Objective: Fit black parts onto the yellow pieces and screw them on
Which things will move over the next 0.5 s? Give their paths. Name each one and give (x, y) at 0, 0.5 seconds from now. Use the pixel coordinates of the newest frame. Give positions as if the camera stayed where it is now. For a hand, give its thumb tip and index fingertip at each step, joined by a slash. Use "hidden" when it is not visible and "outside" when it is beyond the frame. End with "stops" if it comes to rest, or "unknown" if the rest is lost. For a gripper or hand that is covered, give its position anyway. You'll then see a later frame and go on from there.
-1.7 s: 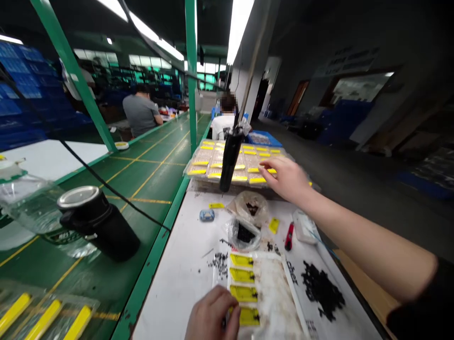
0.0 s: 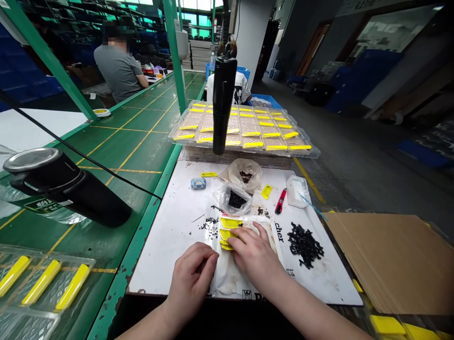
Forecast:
right hand: (235, 244)/(228, 244) (235, 236)/(228, 230)

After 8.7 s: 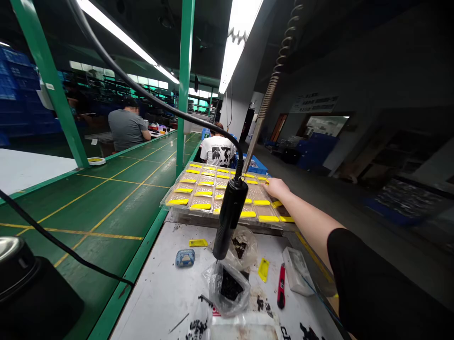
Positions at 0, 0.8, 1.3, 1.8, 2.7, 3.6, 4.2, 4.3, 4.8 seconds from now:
yellow plastic shell: hidden hidden hidden (267, 230) outside outside (229, 337) stops
yellow plastic shell: hidden hidden hidden (273, 231) outside (226, 334) (228, 331) stops
yellow plastic shell: hidden hidden hidden (284, 227) (272, 327) (255, 339) stops
yellow plastic shell: hidden hidden hidden (291, 230) (282, 336) (279, 336) (276, 335) stops

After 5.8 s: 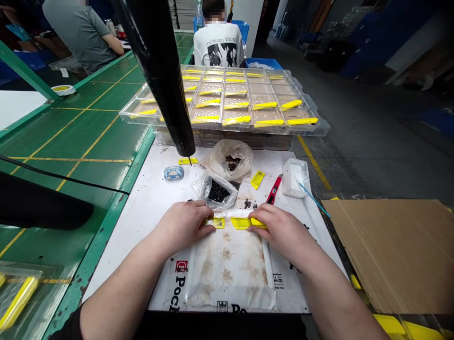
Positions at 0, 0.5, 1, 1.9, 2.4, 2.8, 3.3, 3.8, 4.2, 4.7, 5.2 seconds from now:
yellow plastic shell: (210, 221) (207, 221) (220, 239) stops
yellow plastic shell: (258, 223) (250, 234) (245, 242) (245, 251) (244, 244) (244, 244) stops
left hand: (212, 226)/(210, 221) (223, 224)/(221, 217) (219, 234)/(221, 236) (215, 246)/(210, 240) (214, 245)/(210, 240) (213, 244)/(210, 239) (214, 244)/(211, 238) (213, 243)/(211, 238) (214, 244)/(212, 239) (214, 243)/(214, 238) (218, 237)/(214, 233)
right hand: (251, 225)/(249, 221) (243, 236)/(233, 225) (237, 248)/(232, 240) (250, 251)/(248, 248) (252, 245)/(248, 242) (251, 245)/(245, 239) (250, 243)/(244, 238) (250, 244)/(243, 239) (250, 243)/(244, 240) (247, 243)/(242, 239) (246, 243)/(240, 235)

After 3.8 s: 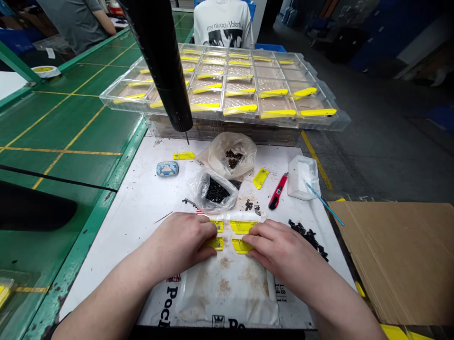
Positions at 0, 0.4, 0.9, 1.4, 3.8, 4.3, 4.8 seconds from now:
clear plastic compartment tray: (226, 83) (226, 83) (226, 83) (226, 83) (209, 101) (216, 95) (224, 88)
yellow plastic shell: (216, 244) (216, 244) (215, 243) (214, 244) (203, 245) stops
left hand: (209, 249)/(207, 243) (210, 250)/(208, 244) (210, 249)/(210, 243) (215, 244)/(211, 238) (195, 208)/(197, 217) (197, 207)/(196, 214) (200, 208)/(201, 215)
right hand: (250, 250)/(242, 245) (250, 249)/(244, 246) (247, 249)/(241, 244) (246, 250)/(239, 241) (251, 78)/(252, 72) unknown

